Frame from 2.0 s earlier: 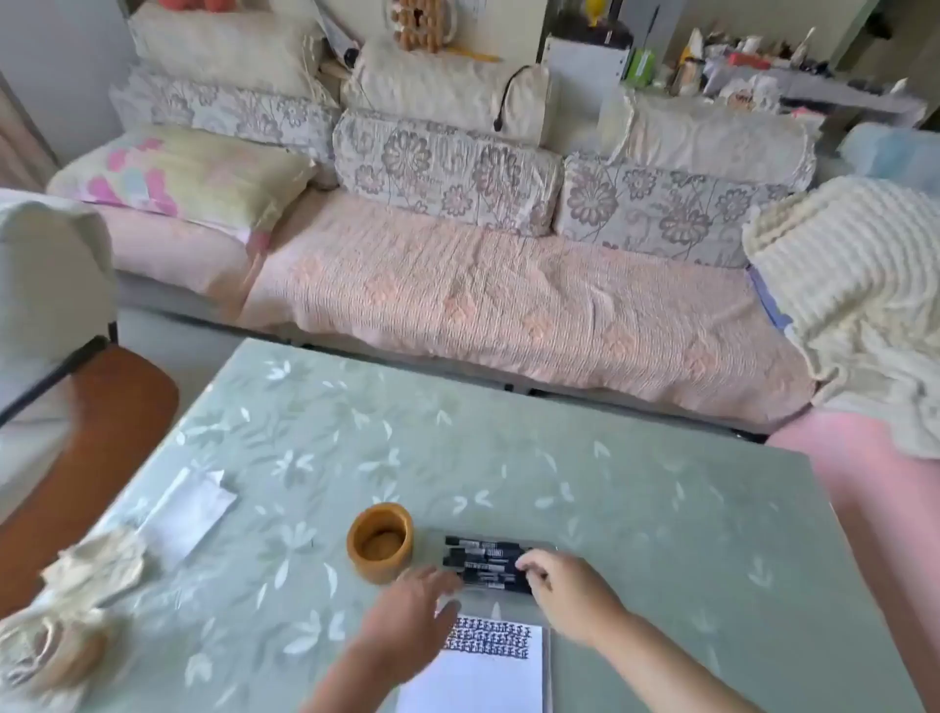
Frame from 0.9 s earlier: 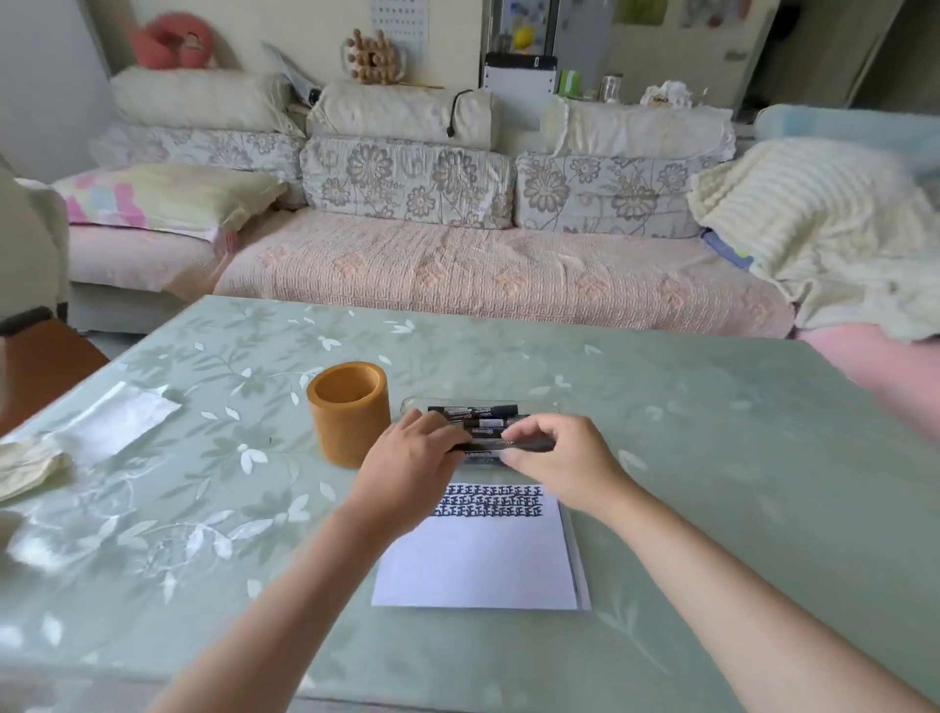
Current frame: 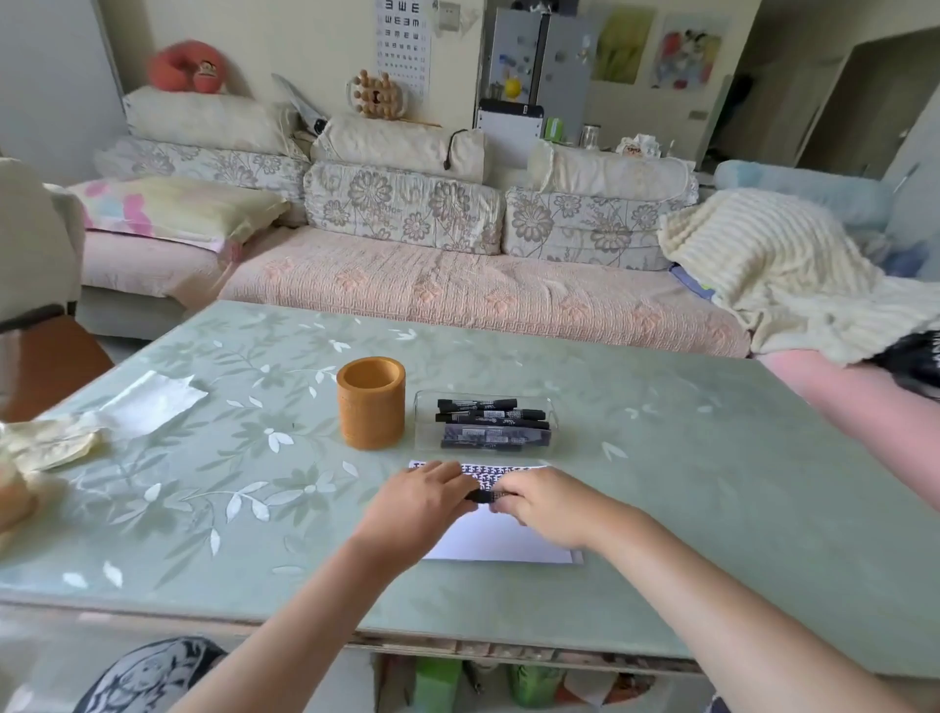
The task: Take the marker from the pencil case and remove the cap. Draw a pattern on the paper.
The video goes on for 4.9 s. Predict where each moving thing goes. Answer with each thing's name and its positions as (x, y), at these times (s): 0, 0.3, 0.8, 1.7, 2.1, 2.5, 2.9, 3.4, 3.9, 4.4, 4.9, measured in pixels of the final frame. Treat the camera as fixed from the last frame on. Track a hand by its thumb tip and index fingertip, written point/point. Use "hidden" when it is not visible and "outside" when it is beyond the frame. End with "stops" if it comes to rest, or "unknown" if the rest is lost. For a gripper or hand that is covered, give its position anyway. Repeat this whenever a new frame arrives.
black marker: (491, 497) (489, 499) (500, 455) (475, 471) (474, 474) (472, 485) (469, 491) (470, 495) (470, 496) (479, 479) (462, 486)
black marker cap: (476, 495) (468, 501) (432, 498) (388, 469) stops
left hand: (473, 507)/(464, 500) (464, 501)/(451, 513) (437, 509)/(443, 503) (399, 496)/(401, 476) (435, 543)/(439, 523) (431, 540)/(434, 521) (432, 540)/(434, 521) (432, 542)/(433, 523) (431, 541)/(434, 521) (431, 541)/(435, 519) (396, 478)/(393, 449)
right hand: (494, 500)/(499, 510) (494, 504)/(495, 499) (513, 461)/(503, 462) (453, 471)/(449, 475) (452, 470)/(452, 464) (440, 491)/(450, 492) (439, 495)/(452, 498) (440, 499)/(455, 500) (438, 500)/(451, 501) (447, 484)/(458, 484) (471, 463)/(438, 451)

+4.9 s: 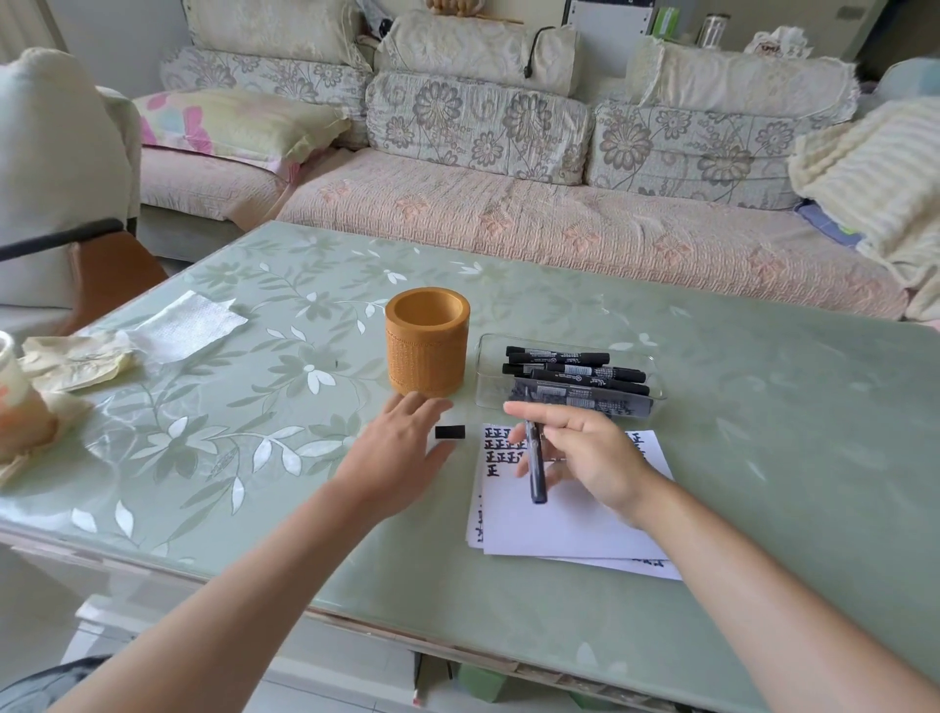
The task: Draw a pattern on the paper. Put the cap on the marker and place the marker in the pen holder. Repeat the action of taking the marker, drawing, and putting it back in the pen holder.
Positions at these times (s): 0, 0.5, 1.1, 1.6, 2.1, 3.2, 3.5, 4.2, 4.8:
black marker: (536, 462) (537, 427) (518, 441) (499, 422) (451, 263) (404, 312) stops
black marker: hidden hidden hidden hidden hidden hidden (519, 368) (529, 446) (549, 399)
black marker cap: (449, 432) (471, 419) (479, 437) (469, 415) hidden hidden hidden hidden hidden
left hand: (451, 440)/(449, 404) (465, 423)/(472, 418) (481, 435)/(491, 433) (472, 425)/(476, 406) (502, 493)/(479, 405) (503, 480)/(491, 410) (504, 481)/(492, 413) (508, 444)/(506, 437) (520, 449)/(510, 448)
right hand: (549, 433)/(507, 413) (541, 432)/(527, 419) (511, 451)/(507, 434) (505, 425)/(490, 423) (453, 264)/(452, 258) (537, 371)/(532, 366) (515, 368)/(509, 361) (527, 455)/(526, 434) (546, 398)/(538, 394)

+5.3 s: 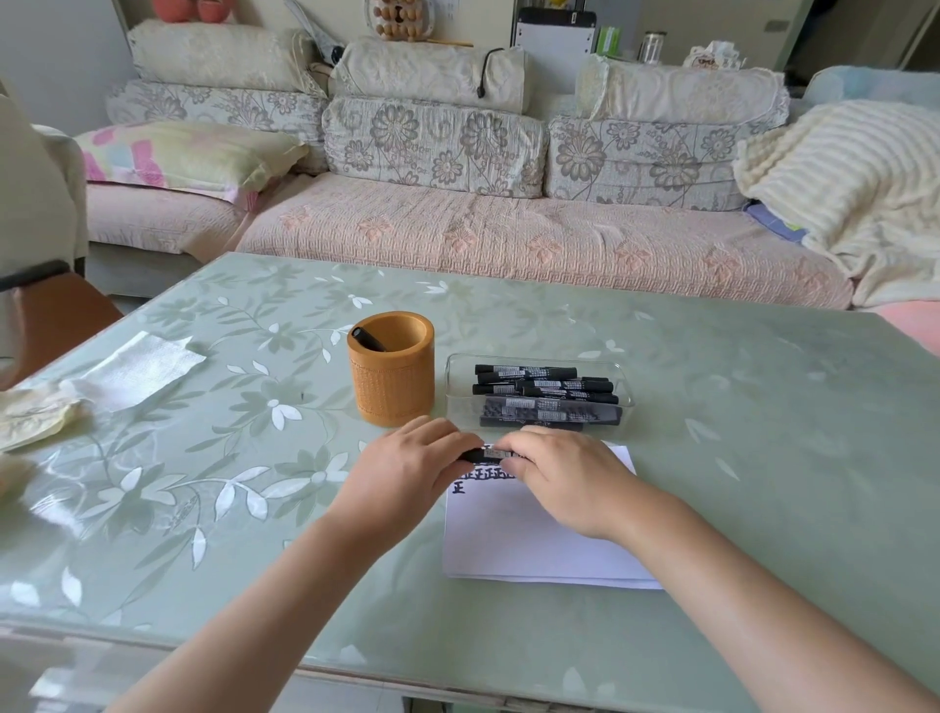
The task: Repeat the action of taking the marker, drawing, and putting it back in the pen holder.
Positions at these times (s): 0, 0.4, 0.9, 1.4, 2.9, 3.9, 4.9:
black marker: (495, 456) (491, 451) (492, 454) (525, 444) (521, 486) (522, 490) (518, 462)
black marker cap: (472, 456) (466, 452) (442, 453) (425, 447) stops
left hand: (471, 459)/(478, 444) (464, 450)/(466, 459) (441, 451)/(439, 460) (426, 447)/(429, 438) (460, 525)/(456, 513) (461, 526)/(456, 513) (429, 448)/(425, 425)
right hand: (502, 451)/(488, 437) (505, 459)/(495, 449) (500, 456)/(488, 444) (521, 449)/(489, 434) (478, 485)/(499, 488) (480, 492)/(499, 494) (521, 445)/(476, 446)

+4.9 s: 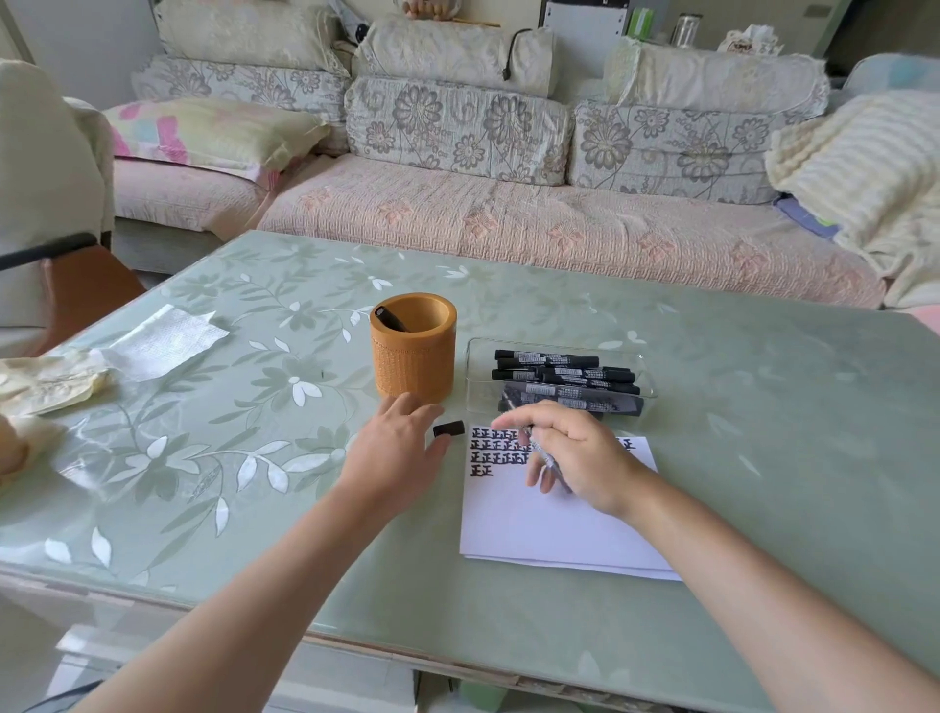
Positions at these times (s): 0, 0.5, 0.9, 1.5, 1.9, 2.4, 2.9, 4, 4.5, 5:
black marker: (538, 447) (527, 424) (515, 439) (490, 446) (488, 382) (425, 290) (407, 307) stops
black marker: hidden hidden hidden hidden hidden hidden hidden (548, 356) (530, 416) (558, 422)
black marker cap: (448, 429) (458, 421) (472, 437) (472, 445) hidden hidden hidden hidden hidden hidden
left hand: (447, 430)/(443, 407) (450, 427)/(456, 419) (471, 438)/(480, 433) (474, 441)/(478, 443) (395, 361)/(384, 358) (433, 362)/(377, 316) (431, 361)/(400, 312) (505, 489)/(490, 413) (486, 419)/(487, 385) (539, 447)/(533, 467)
right hand: (541, 431)/(497, 429) (541, 428)/(523, 414) (516, 452)/(504, 434) (501, 443)/(492, 443) (498, 400)/(488, 393) (422, 292)/(426, 288) (486, 314)/(466, 306) (553, 355)/(549, 346) (526, 427)/(527, 410) (562, 393)/(551, 398)

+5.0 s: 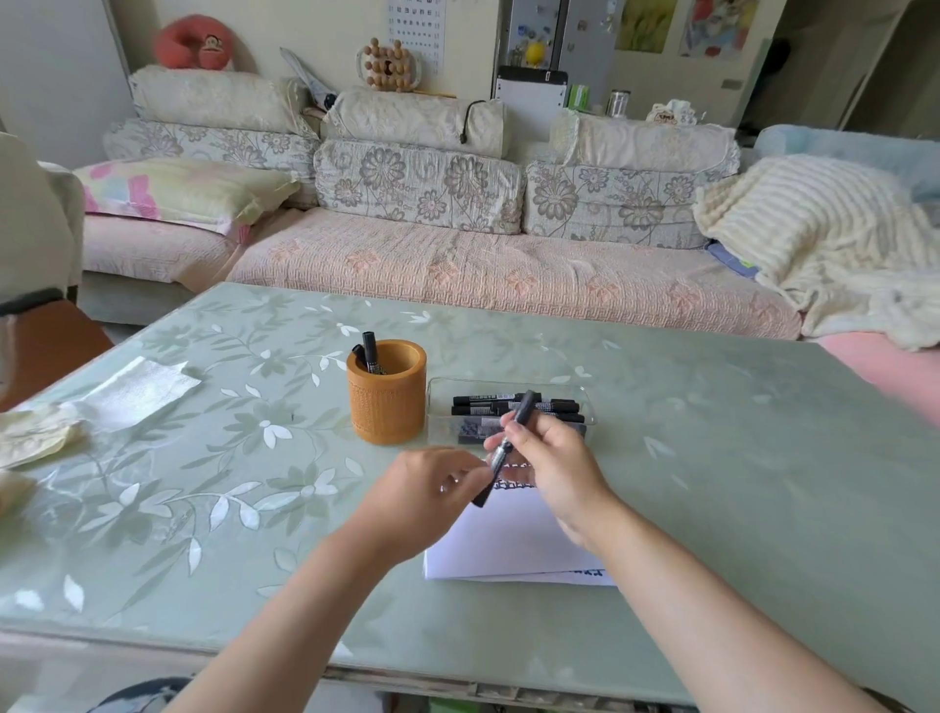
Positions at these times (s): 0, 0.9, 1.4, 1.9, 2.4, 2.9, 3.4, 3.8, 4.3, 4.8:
black marker: (504, 448) (487, 471) (480, 468) (500, 455) (497, 470) (511, 484) (504, 490) (506, 493) stops
black marker cap: hidden (469, 467) (463, 466) (409, 457) stops
left hand: (487, 470)/(484, 489) (475, 467)/(467, 475) (467, 460)/(460, 468) (404, 458)/(413, 448) (418, 466)/(414, 446) (438, 538)/(440, 514) stops
right hand: (507, 422)/(498, 428) (492, 472)/(481, 466) (484, 467)/(487, 482) (511, 458)/(492, 439) (506, 477)/(467, 447) (474, 488)/(482, 482) (465, 494)/(484, 495) (468, 497)/(488, 494) stops

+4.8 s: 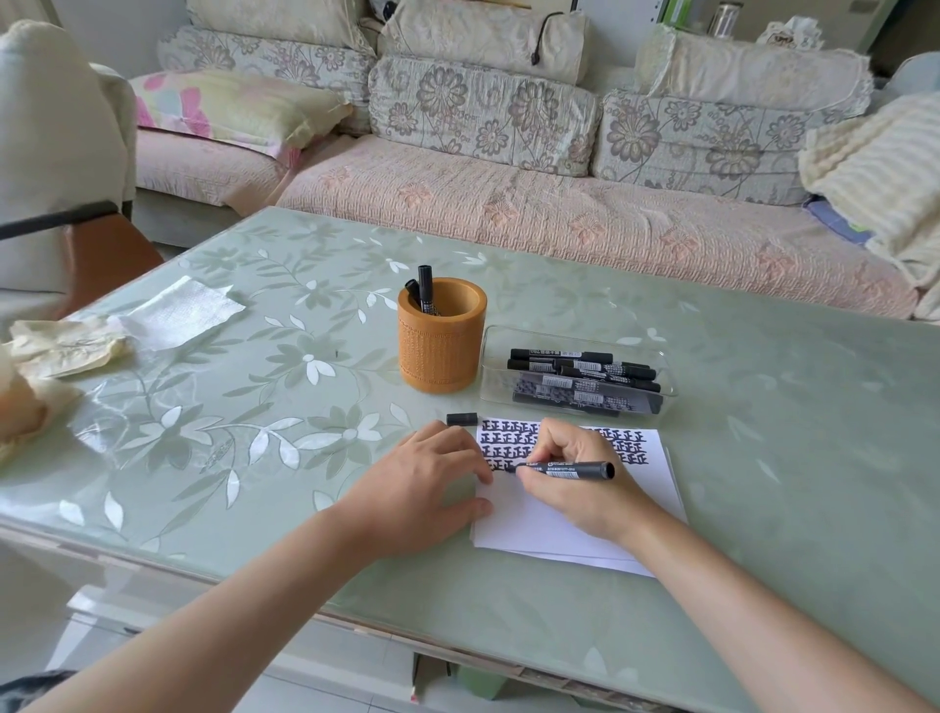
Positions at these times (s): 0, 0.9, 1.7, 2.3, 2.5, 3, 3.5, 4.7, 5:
black marker: (567, 470) (557, 437) (546, 415) (531, 431) (520, 431) (520, 374) (456, 269) (415, 290) (415, 290)
black marker cap: (461, 419) (462, 418) (483, 404) (492, 425) (498, 427) hidden hidden hidden hidden
left hand: (492, 501)/(490, 481) (464, 421)/(463, 389) (479, 408)/(484, 401) (496, 422)/(496, 427) (496, 424)/(495, 427) (491, 425)/(485, 395) (507, 459)/(496, 398) stops
right hand: (523, 469)/(544, 467) (563, 427)/(523, 390) (558, 417)/(541, 406) (526, 440)/(519, 425) (525, 433)/(518, 436) (538, 392)/(525, 382) (453, 270)/(451, 263) (566, 364)/(559, 368) (528, 350)/(527, 340)

